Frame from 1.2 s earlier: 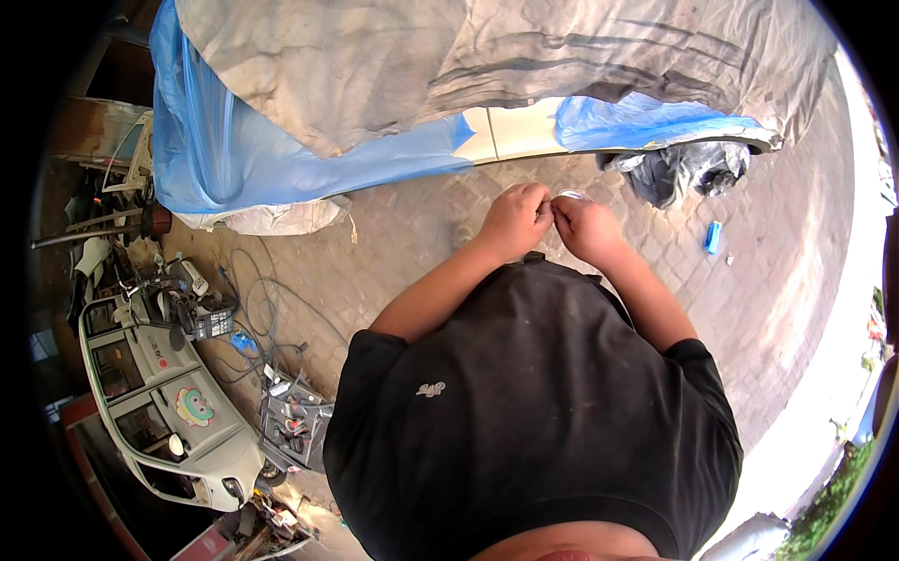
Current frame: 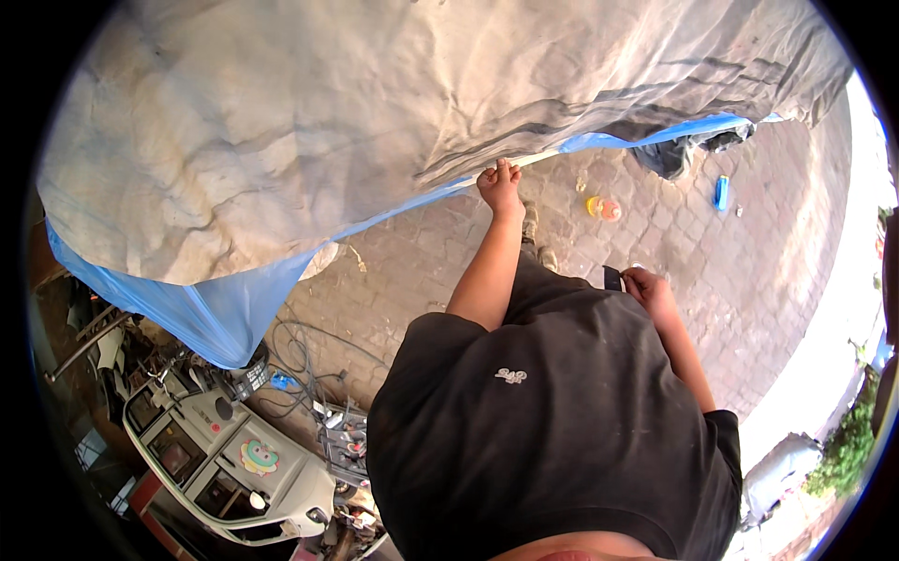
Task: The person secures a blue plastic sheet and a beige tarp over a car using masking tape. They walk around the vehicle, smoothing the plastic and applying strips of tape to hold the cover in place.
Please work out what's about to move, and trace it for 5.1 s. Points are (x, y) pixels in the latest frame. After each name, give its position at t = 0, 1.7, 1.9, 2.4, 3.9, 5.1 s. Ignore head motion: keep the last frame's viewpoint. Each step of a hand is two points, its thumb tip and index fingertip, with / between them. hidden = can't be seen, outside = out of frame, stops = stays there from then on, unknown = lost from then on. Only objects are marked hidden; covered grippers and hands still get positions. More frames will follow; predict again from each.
masking tape roll: (635, 272) (749, 338) (772, 327) (801, 294) (833, 154) (795, 85)
masking tape strip: hidden hidden hidden (806, 282) (826, 156) (789, 93)
left hand: (501, 158)/(494, 167) (748, 328)/(748, 320) (774, 326)/(773, 320) (812, 279)/(809, 273) (811, 136)/(803, 111) (801, 108)/(792, 90)
right hand: (627, 278)/(625, 277) (744, 347)/(756, 331) (769, 331)/(778, 318) (803, 292)/(798, 291) (830, 157)/(829, 149) (791, 95)/(791, 84)

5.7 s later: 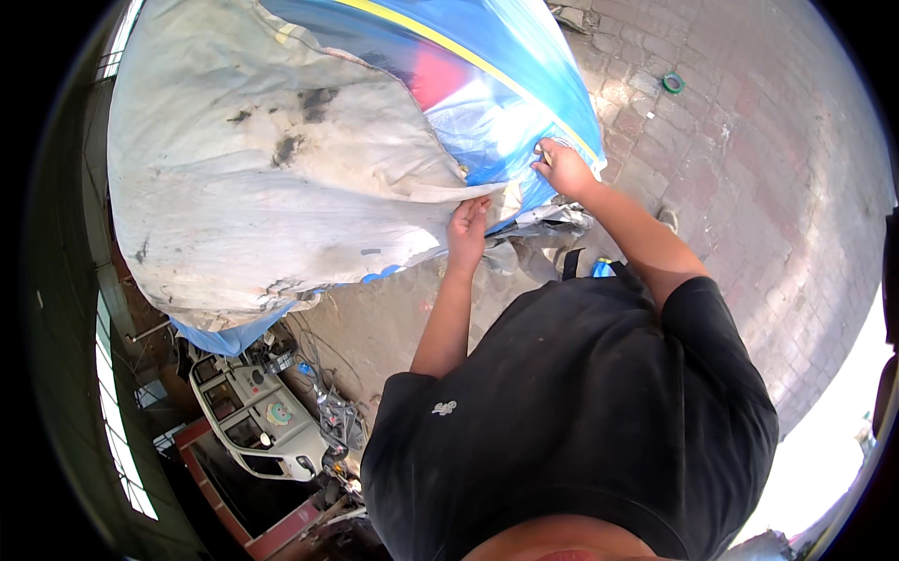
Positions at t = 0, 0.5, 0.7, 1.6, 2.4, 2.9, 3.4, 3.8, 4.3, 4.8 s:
masking tape roll: (545, 151) (633, 181) (645, 158) (625, 97) (589, 26) outside outside outside outside outside
beige cloth tarp: (267, 168) (144, 95) stops
masking tape strip: hidden hidden hidden hidden (591, 19) hidden outside outside outside outside
left hand: (482, 209)/(481, 194) (624, 177)/(619, 179) (636, 149)/(632, 153) (624, 94)/(615, 93) (589, 47)/(581, 46) (538, 81)/(486, 77) (550, 109)/(508, 101) (552, 106)/(514, 97) (552, 100)/(520, 93) (570, 65)/(542, 57)
right hand: (535, 169)/(541, 155) (630, 190)/(614, 159) (647, 169)/(627, 136) (627, 97)/(626, 104) (586, 41)/(577, 27) outside outside outside outside outside

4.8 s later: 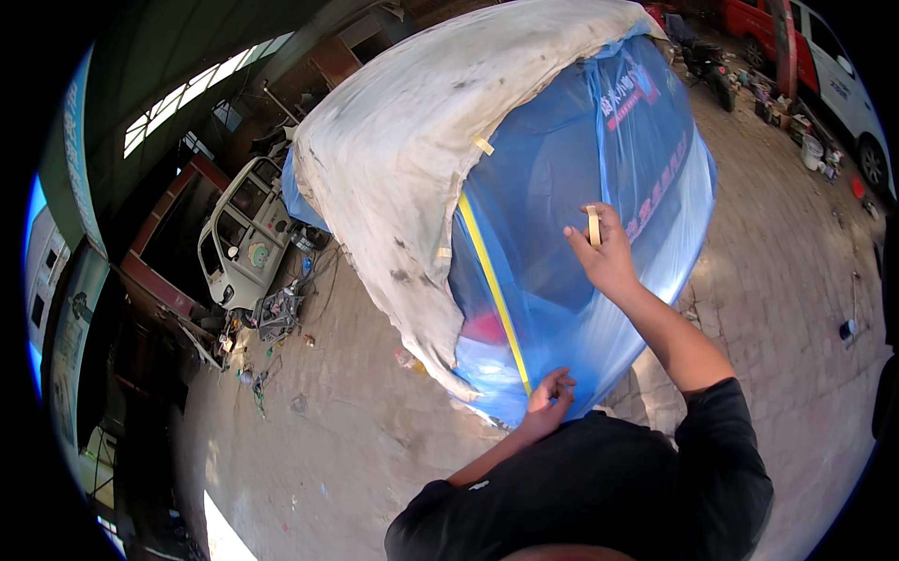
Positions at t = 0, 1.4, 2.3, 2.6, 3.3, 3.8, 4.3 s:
masking tape roll: (593, 227) (755, 286) (773, 192) (752, 172) (717, 134) (704, 113) (677, 90)
masking tape strip: hidden hidden hidden (747, 171) (676, 92) (665, 104) (676, 95)
left hand: (569, 390)/(567, 369) (749, 287)/(746, 283) (769, 193)/(768, 197) (746, 169)/(739, 169) (678, 97)/(680, 103) (665, 102)/(671, 115) (666, 84)/(667, 89)
right hand: (568, 233)/(582, 213) (752, 289)/(749, 293) (766, 197)/(767, 192) (746, 175)/(747, 171) (716, 136)/(713, 136) (705, 115)/(702, 117) (680, 91)/(672, 92)

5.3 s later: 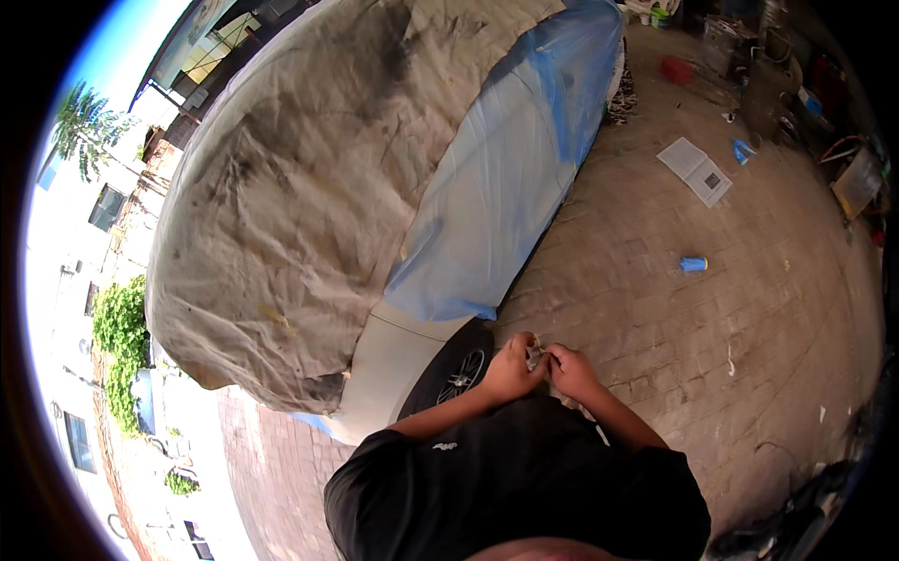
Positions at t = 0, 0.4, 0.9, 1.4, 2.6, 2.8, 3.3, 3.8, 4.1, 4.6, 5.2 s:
masking tape roll: (545, 355) (584, 275) (616, 198) (638, 124) (641, 20) (636, 4) outside outside outside outside outside
blue plastic sheet: (548, 105) (548, 105) (548, 105) (548, 105) (548, 105) (548, 105) (548, 105) (548, 105) (548, 105) (507, 14) outside
left hand: (543, 358)/(530, 334) (577, 275)/(576, 268) (600, 197)/(597, 196) (622, 124)/(620, 126) (639, 24)/(635, 16) (635, 12)/outside outside outside outside outside outside
right hand: (548, 356)/(546, 354) (584, 278)/(584, 279) (606, 207)/(604, 206) (629, 133)/(630, 134) (639, 28)/(639, 19) (635, 12)/(635, 2) outside outside outside outside outside

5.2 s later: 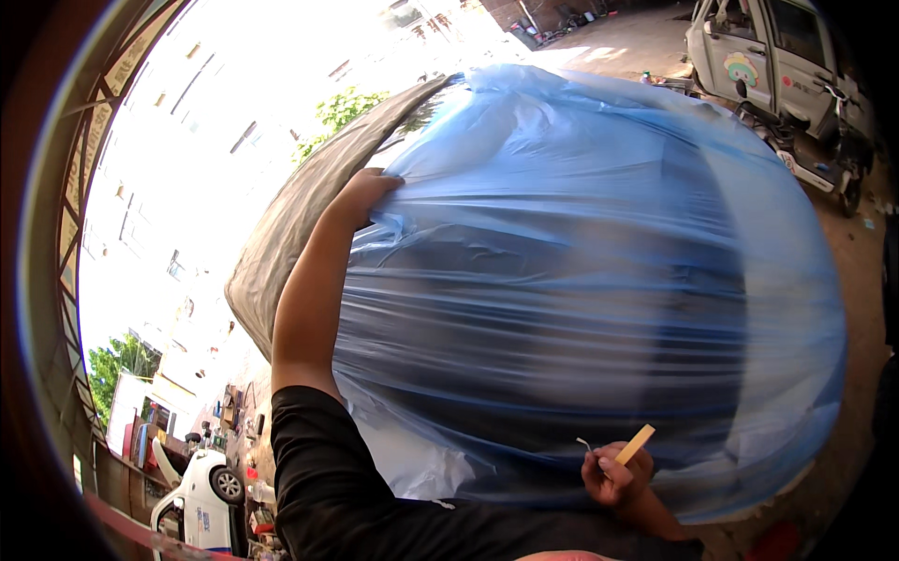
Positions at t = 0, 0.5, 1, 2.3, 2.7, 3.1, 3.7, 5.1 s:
beige cloth tarp: (288, 224) (288, 224) (288, 224) (288, 224) (276, 231) (314, 186) (322, 177) (327, 193)
blue plastic sheet: (583, 280) (567, 291) (547, 298) (507, 320) (545, 308) stops
masking tape strip: (583, 443) (582, 442) (588, 438) (601, 427) (595, 430) (595, 429) stops
left hand: (402, 182)/(399, 186) (368, 235)/(361, 237) (328, 260)/(319, 263) (308, 269)/(308, 261) (278, 237)/(276, 237) (290, 198)/(288, 199) (285, 185)/(291, 173) (315, 227)/(319, 207)
right hand: (588, 455)/(603, 459) (589, 453)/(602, 458) (597, 446)/(606, 453) (615, 431)/(616, 441) (605, 434)/(610, 443) (603, 436)/(608, 442) (597, 436)/(605, 441) (594, 439)/(603, 441)

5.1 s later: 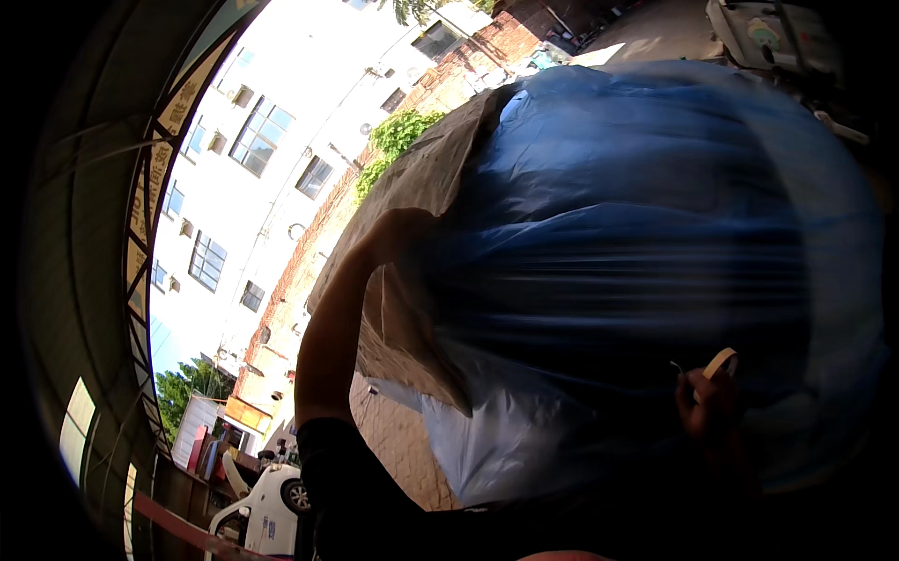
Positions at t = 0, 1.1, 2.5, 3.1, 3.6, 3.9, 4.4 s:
masking tape roll: (718, 370) (720, 368) (526, 241) (567, 261) (563, 273) (519, 265) (525, 463)
beige cloth tarp: (414, 196) (414, 234) (417, 275) stops
masking tape strip: (676, 366) (680, 366) (504, 267) (510, 263) (503, 274) (489, 286) (489, 286)
left hand: (414, 213)/(416, 197) (465, 299)/(453, 267) (508, 333)/(483, 299) (508, 336)/(483, 302) (505, 339)/(480, 303) (489, 343)/(460, 312) (507, 486)/(500, 477)
right hand: (682, 380)/(691, 374) (688, 376)/(697, 371) (507, 269)/(528, 251) (499, 270)/(547, 259) (505, 278)/(544, 272) (494, 288)/(510, 250) (526, 495)/(486, 466)

